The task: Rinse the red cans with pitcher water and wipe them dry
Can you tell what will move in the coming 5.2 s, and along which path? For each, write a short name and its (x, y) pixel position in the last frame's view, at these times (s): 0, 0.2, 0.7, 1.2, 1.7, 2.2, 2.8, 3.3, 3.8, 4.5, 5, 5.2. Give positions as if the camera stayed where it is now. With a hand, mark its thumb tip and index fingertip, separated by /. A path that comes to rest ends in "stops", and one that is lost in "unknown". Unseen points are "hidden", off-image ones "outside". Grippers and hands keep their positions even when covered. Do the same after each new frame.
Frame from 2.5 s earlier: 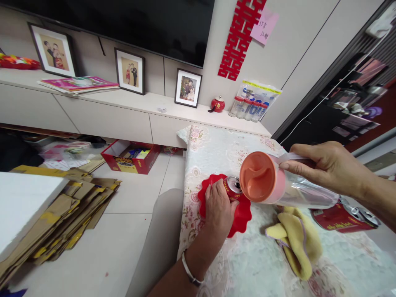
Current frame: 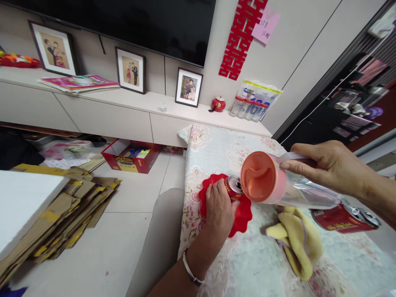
right hand: (281, 165)/(296, 170) (281, 166)/(296, 170) (281, 166)/(297, 171) (281, 166)/(298, 170) (280, 166)/(300, 170) (280, 165)/(302, 170) (279, 166)/(301, 170) (279, 167)/(303, 170) stops

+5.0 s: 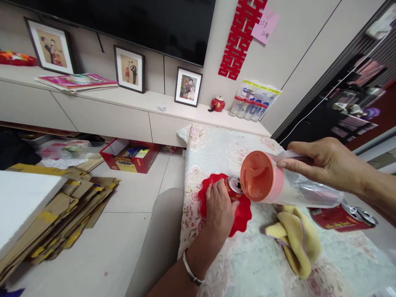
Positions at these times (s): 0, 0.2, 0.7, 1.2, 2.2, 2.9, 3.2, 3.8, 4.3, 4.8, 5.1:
right hand: (277, 167)/(304, 167) (278, 168)/(304, 167) (276, 165)/(305, 167) (276, 164)/(305, 167) (277, 164)/(304, 167) (278, 165)/(304, 167) (276, 164)/(303, 166) (277, 165)/(298, 166) (277, 167)/(295, 166) (277, 166)/(297, 166) (277, 166)/(293, 166)

